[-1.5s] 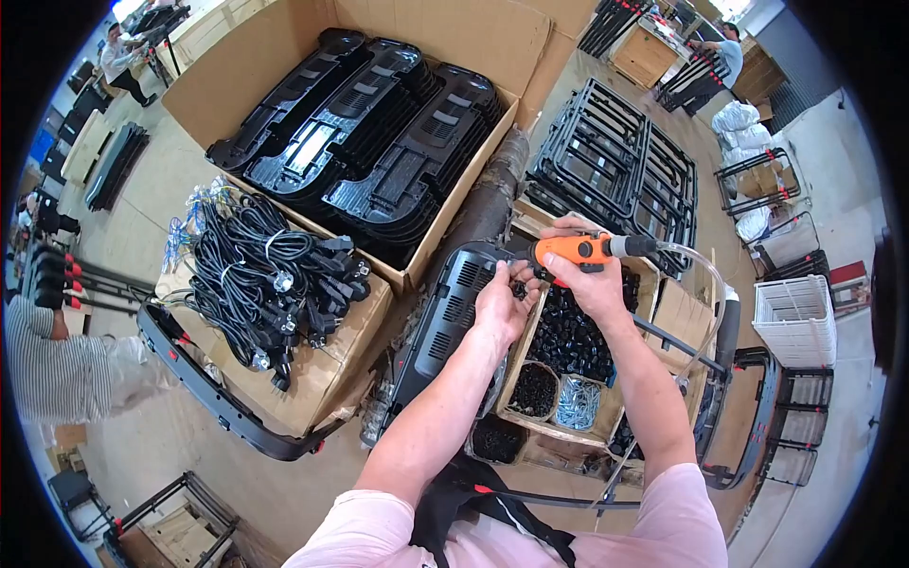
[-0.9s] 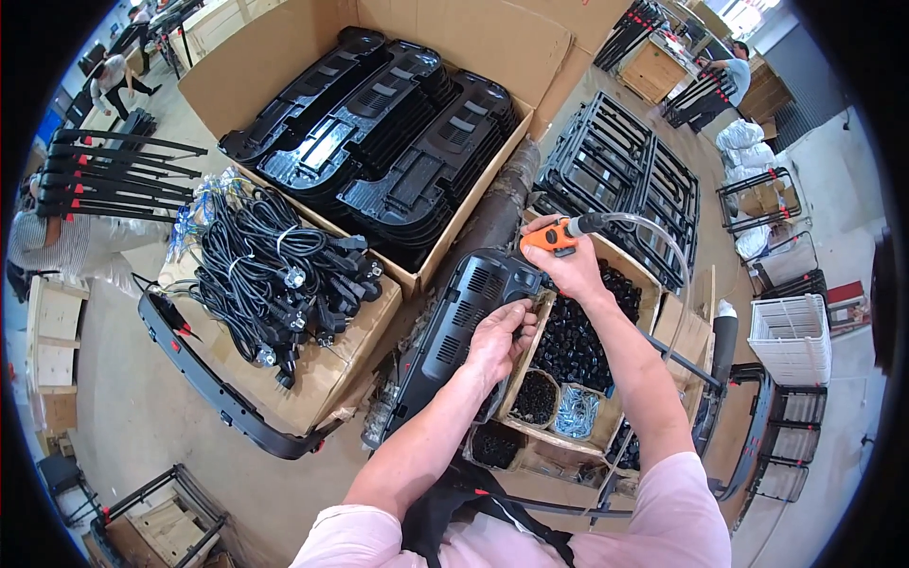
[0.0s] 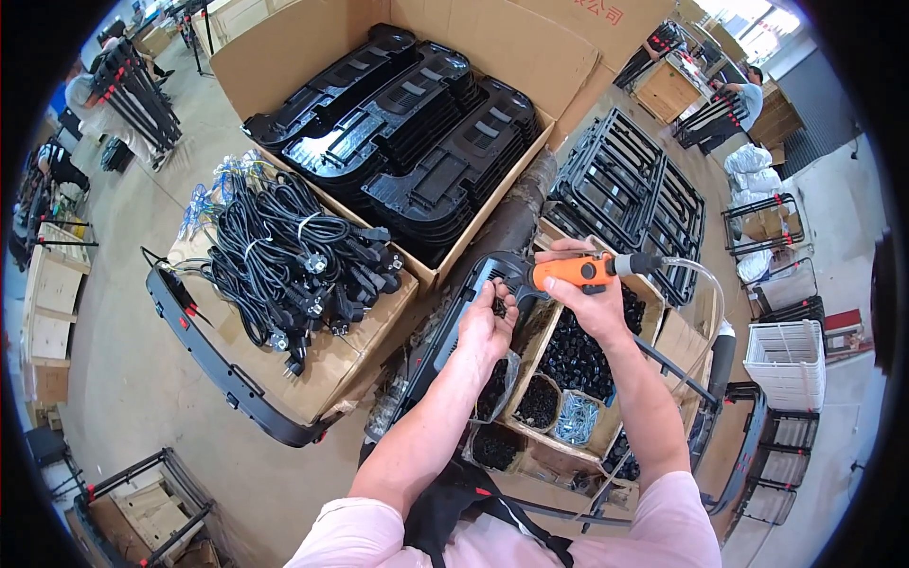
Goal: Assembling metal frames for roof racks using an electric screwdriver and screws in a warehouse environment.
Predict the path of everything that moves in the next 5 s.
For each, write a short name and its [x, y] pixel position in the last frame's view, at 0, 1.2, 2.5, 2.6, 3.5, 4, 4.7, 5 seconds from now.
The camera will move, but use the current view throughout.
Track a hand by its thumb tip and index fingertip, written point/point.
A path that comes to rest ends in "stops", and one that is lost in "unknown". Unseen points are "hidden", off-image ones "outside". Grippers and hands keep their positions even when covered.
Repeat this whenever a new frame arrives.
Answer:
orange power screwdriver: [579, 271] [522, 254] [643, 490] [643, 489] [647, 468] [613, 388] [610, 377] [610, 377]
handful of small black screws: [500, 305] [506, 373] hidden hidden hidden hidden hidden hidden
small black plastic cap: hidden hidden hidden hidden hidden [545, 374] [524, 440] [515, 437]
left hand: [486, 281]/[500, 283] [502, 349]/[518, 354] [509, 445]/[507, 448] [509, 442]/[506, 446] [526, 341]/[523, 322] [550, 364]/[549, 360] [520, 434]/[527, 433] [510, 434]/[517, 433]
right hand: [549, 281]/[557, 245] [491, 270]/[497, 247] [628, 485]/[652, 461] [630, 485]/[654, 462] [642, 465]/[651, 447] [606, 384]/[615, 373] [553, 411]/[557, 402] [564, 408]/[564, 403]

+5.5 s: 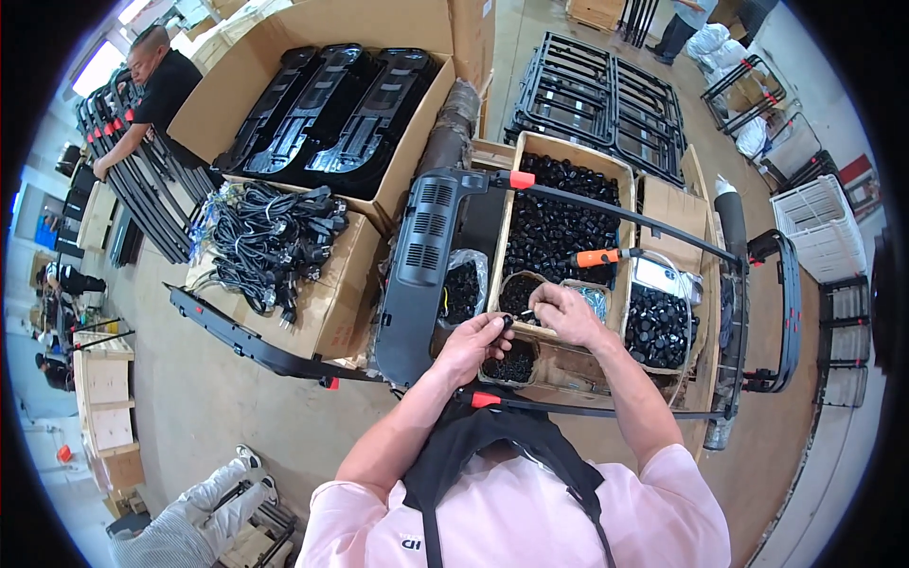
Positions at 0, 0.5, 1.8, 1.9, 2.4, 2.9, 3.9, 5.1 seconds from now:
small black plastic cap: [507, 321] [491, 329] [397, 317] [395, 316] hidden hidden hidden hidden
small black plastic cap: hidden hidden hidden hidden hidden [425, 313] [419, 210] hidden
small silver bolt: [527, 315] [495, 330] hidden hidden hidden hidden hidden hidden
left hand: [499, 320]/[509, 320] [484, 327]/[494, 326] [413, 363]/[424, 356] [409, 364]/[424, 359] [403, 348]/[415, 340] [415, 319]/[430, 311] [425, 316]/[447, 314] [477, 327]/[492, 329]
right hand: [542, 308]/[537, 308] [503, 323]/[499, 319] [399, 324]/[397, 310] [396, 322]/[393, 309] [402, 302]/[397, 296] [419, 300]/[422, 297] [420, 217]/[419, 202] [521, 313]/[505, 307]

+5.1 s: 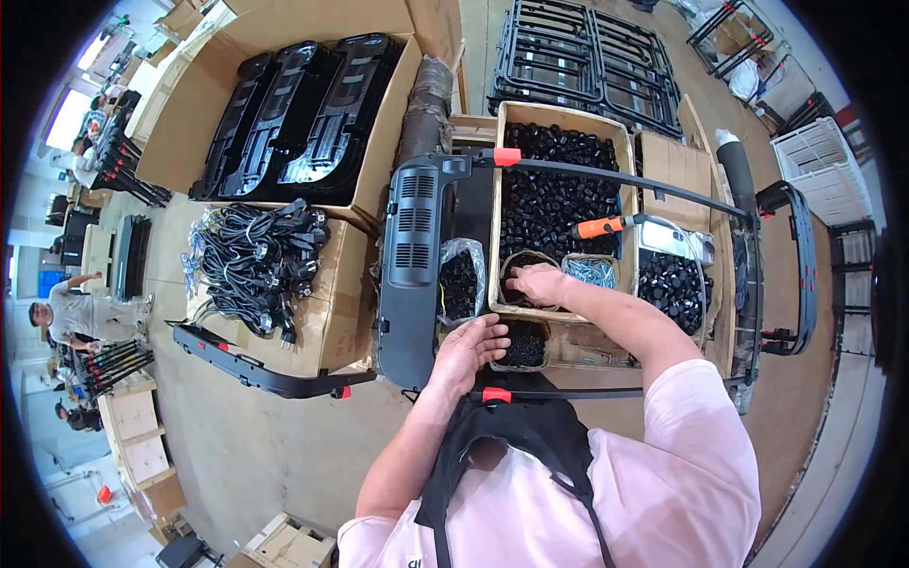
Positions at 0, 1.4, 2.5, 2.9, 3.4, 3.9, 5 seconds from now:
orange power screwdriver: [602, 227] [600, 227] [549, 212] [470, 228] [447, 212] [425, 172] [412, 168]
handful of small black screws: hidden [516, 312] [447, 273] [441, 263] [439, 258] [452, 289] [433, 275]
left hand: [480, 319]/[496, 318] [509, 290]/[521, 285] [426, 253]/[444, 247] [420, 241]/[436, 236] [420, 239]/[441, 231] [444, 260]/[457, 261] [414, 249]/[430, 246]
right hand: [526, 293]/[510, 288] [586, 236]/[589, 232] [519, 224]/[532, 180] [450, 242]/[463, 200] [427, 226]/[444, 186] [407, 183]/[421, 152] [395, 189]/[402, 153]

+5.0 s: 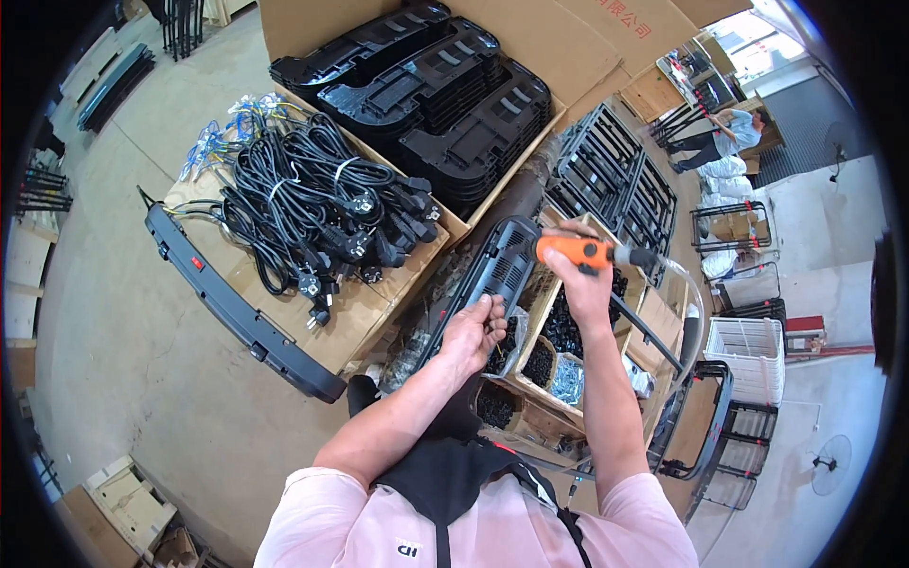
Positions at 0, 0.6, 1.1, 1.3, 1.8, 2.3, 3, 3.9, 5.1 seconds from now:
orange power screwdriver: [578, 253] [583, 314] [575, 310] [573, 306] [557, 263] [541, 245] [555, 371] [524, 365] [527, 389]
handful of small black screws: [489, 327] [488, 317] [488, 320] [492, 319] [499, 355] [495, 372] [458, 377] [468, 398] [445, 386]
left hand: [484, 295]/[498, 300] [482, 288]/[497, 293] [483, 291]/[499, 297] [483, 288]/[499, 296] [503, 331]/[517, 337] [499, 354]/[513, 359] [449, 349]/[465, 354] [460, 374]/[477, 374] [432, 359]/[449, 362]
right hand: [546, 254]/[560, 227] [552, 313]/[568, 284] [545, 314]/[560, 280] [543, 309]/[559, 276] [531, 265]/[548, 240] [515, 251]/[524, 234] [531, 373]/[547, 333] [496, 369]/[511, 333] [500, 394]/[512, 353]

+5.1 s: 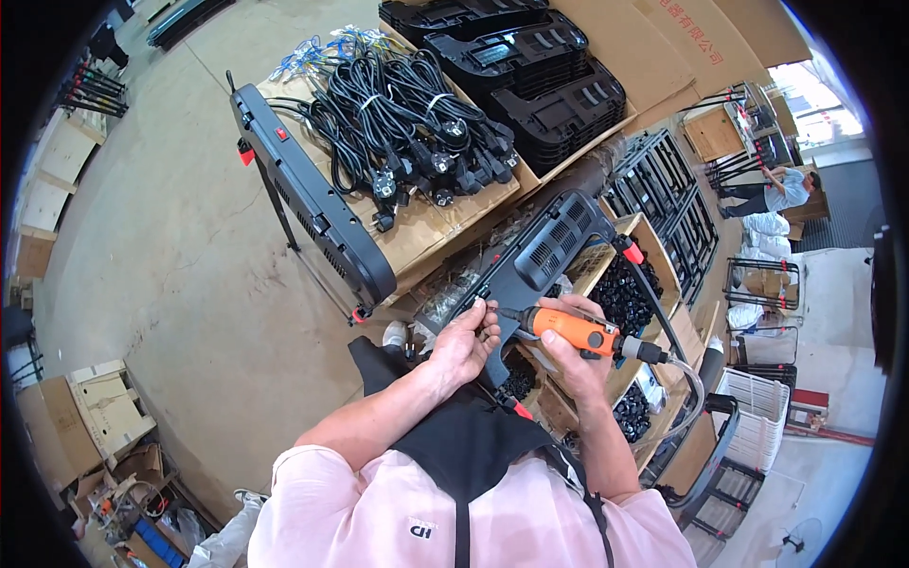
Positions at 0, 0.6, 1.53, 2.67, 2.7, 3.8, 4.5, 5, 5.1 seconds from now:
orange power screwdriver: [575, 331] [561, 336] [532, 319] [553, 481] [548, 474] [546, 415] stops
black metal frame with vented plastic cover: [535, 263] [535, 263] [535, 263] [535, 263] [535, 263] [530, 278] [511, 273] [315, 171] [129, 132]
left hand: [477, 301]/[492, 308] [478, 304]/[494, 302] [499, 326]/[514, 325] [550, 400]/[537, 393] [547, 407]/[531, 399] [549, 405]/[539, 396] [513, 395]/[513, 398] [420, 430]/[430, 416] [343, 421]/[361, 405]
right hand: [546, 334]/[564, 299] [528, 336]/[548, 302] [499, 328]/[511, 294] [546, 470]/[542, 467] [544, 463]/[540, 460] [657, 336]/[666, 326] [678, 306]/[679, 309] [831, 405]/[837, 389] unknown

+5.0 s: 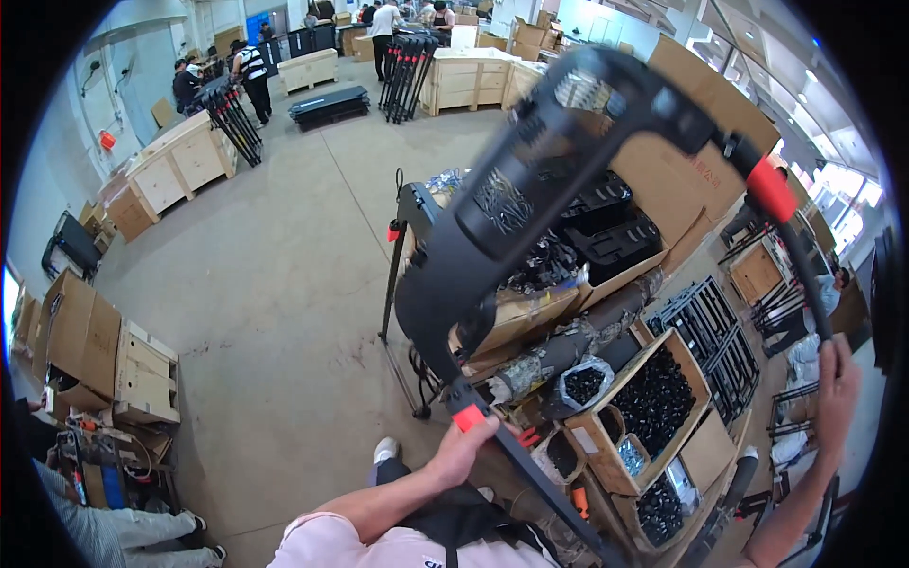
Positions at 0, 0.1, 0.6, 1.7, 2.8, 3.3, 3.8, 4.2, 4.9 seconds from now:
black metal frame with vented plastic cover: [497, 210] [440, 157] [252, 114] [407, 290] [420, 277] [420, 277] hidden hidden hidden
black metal frame with red clips: [751, 552] [751, 552] [751, 552] [751, 552] [751, 552] [751, 552] [751, 552] [751, 552] outside
left hand: [490, 419]/[498, 417] [442, 383]/[456, 382] [282, 231]/[296, 234] [376, 258]/[374, 251] [375, 393]/[375, 396] [421, 435]/[417, 434] [555, 471]/[546, 467] [582, 499]/[575, 495] outside
right hand: [822, 354]/[828, 348] [842, 345]/[852, 322] [576, 355]/[598, 317] [424, 407]/[434, 401] [452, 495]/[456, 499] [495, 556]/[497, 555] outside outside outside

